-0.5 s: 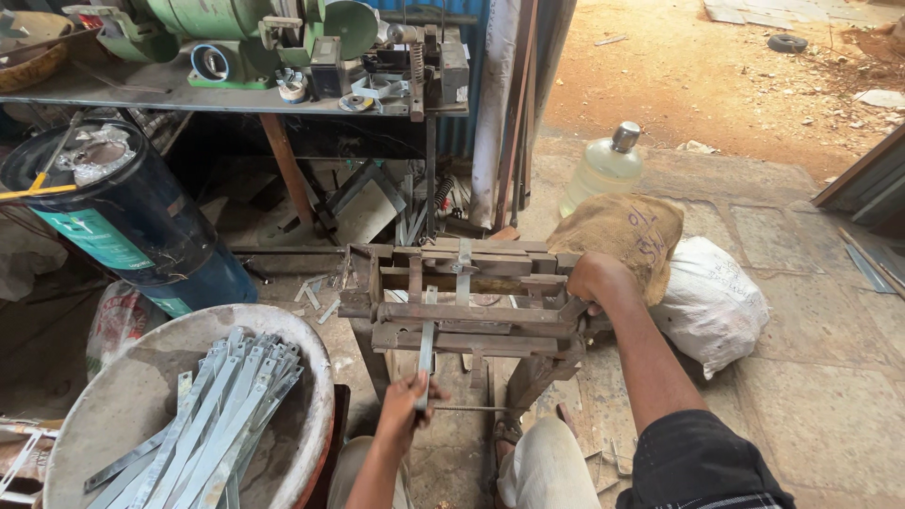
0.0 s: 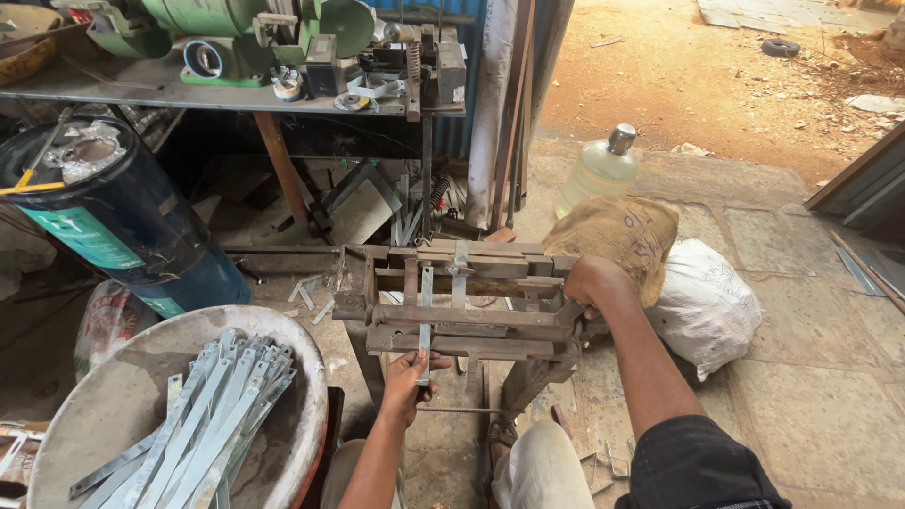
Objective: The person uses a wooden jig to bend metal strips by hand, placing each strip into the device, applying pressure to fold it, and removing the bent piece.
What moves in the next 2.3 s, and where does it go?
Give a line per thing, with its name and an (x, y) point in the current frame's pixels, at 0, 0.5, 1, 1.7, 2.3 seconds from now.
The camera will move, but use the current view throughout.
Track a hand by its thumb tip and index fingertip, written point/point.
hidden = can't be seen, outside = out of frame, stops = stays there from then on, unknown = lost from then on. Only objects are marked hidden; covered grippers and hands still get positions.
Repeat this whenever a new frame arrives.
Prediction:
bending jig lever handle: (574, 305) (573, 306) (572, 310) (574, 354) (572, 300)
left hand: (424, 349)/(436, 358) (425, 347)/(435, 356) (424, 346)/(435, 354) (396, 358)/(399, 348) (431, 369)/(433, 365)
right hand: (579, 290)/(582, 307) (573, 291)/(577, 305) (580, 290)/(582, 301) (572, 373)/(586, 368) (570, 295)/(580, 308)

